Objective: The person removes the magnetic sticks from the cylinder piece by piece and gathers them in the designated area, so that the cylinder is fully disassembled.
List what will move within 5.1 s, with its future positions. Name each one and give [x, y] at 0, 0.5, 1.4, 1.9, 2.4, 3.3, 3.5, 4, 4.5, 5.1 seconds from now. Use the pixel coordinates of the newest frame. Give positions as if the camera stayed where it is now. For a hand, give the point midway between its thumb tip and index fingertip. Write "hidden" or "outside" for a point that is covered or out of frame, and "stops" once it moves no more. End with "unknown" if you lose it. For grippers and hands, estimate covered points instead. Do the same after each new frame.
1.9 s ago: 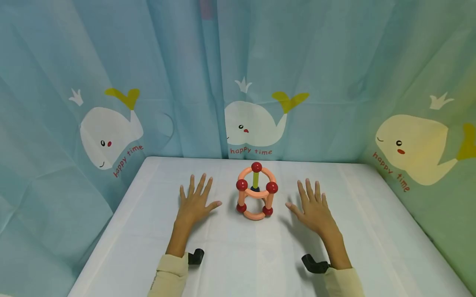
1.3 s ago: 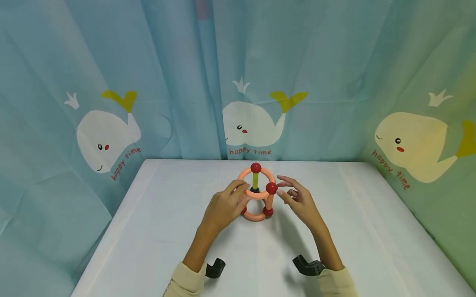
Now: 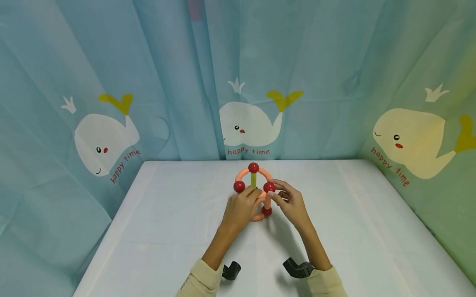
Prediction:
curved peach magnetic stick: [260, 196] [262, 199] [253, 199] [247, 199] [246, 199] [260, 206] [265, 207] stops
curved peach magnetic stick: [242, 173] [242, 173] [242, 173] [242, 173] [243, 173] [241, 182] stops
red magnetic ball: [239, 186] [239, 186] [242, 185] [243, 187] [241, 187] [253, 197] [257, 198] stops
left hand: [272, 198] [272, 201] [261, 193] [254, 186] [252, 186] [261, 198] [265, 201] stops
right hand: [279, 188] [279, 187] [279, 187] [277, 202] [272, 208] [277, 203] [277, 202] [284, 204] [276, 208] [272, 204]

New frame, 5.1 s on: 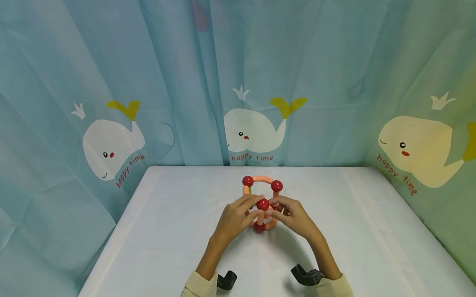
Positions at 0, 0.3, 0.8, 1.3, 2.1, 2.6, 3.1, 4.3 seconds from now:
curved peach magnetic stick: [269, 213] [269, 213] [269, 214] [274, 218] [307, 221] [309, 224] [312, 219] [315, 215]
right hand: [276, 210] [275, 211] [276, 210] [280, 211] [313, 211] [317, 214] [322, 213] [288, 209]

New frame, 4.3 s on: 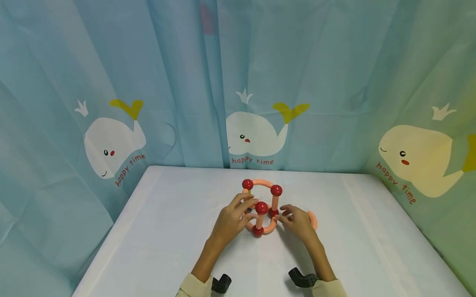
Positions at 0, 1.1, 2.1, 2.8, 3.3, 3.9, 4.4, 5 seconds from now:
curved peach magnetic stick: [245, 197] [252, 208] [254, 210] [254, 210] [254, 210] [253, 213] [243, 202] [242, 202]
left hand: [267, 209] [268, 211] [268, 211] [268, 211] [267, 211] [265, 213] [264, 215] [266, 219]
right hand: [288, 213] [281, 209] [277, 205] [273, 210] stops

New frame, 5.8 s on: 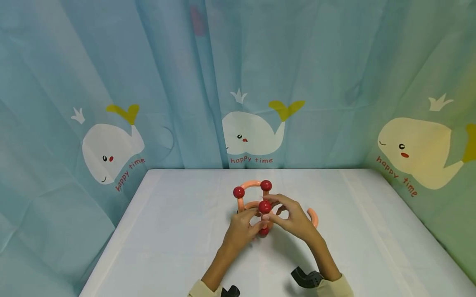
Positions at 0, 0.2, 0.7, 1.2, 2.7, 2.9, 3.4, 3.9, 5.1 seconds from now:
red magnetic ball: [265, 207] [265, 207] [266, 207] [264, 206] [266, 202] [269, 199] [284, 192] [281, 181] [276, 175]
left hand: [275, 217] [277, 218] [277, 219] [276, 220] [276, 220] [275, 219] [275, 218] [275, 225] [273, 226]
right hand: [273, 207] [273, 209] [273, 210] [272, 209] [275, 203] [278, 201] [291, 191] [290, 181] [287, 175]

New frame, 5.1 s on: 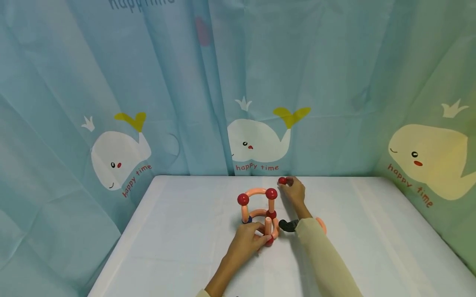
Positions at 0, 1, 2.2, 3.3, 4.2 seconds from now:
straight peach magnetic stick: [268, 227] [268, 227] [274, 228] [278, 227] [282, 223]
right hand: [293, 182] [317, 181] [282, 227] [282, 234] [286, 231]

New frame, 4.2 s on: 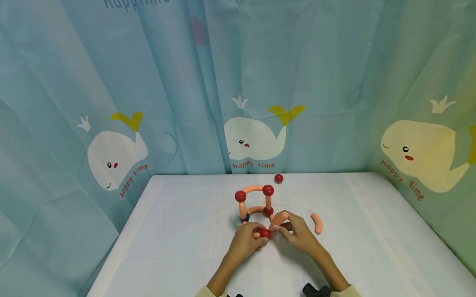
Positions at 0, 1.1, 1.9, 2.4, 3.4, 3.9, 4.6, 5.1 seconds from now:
straight peach magnetic stick: [279, 219] [304, 209] [351, 221] [353, 230] stops
left hand: [276, 235] [276, 235] [275, 235] [275, 235] [276, 235] [276, 235] [274, 233] [271, 213]
right hand: [283, 227] [313, 206] [361, 219] [363, 227] [363, 226] [364, 222] [328, 206] [285, 220]

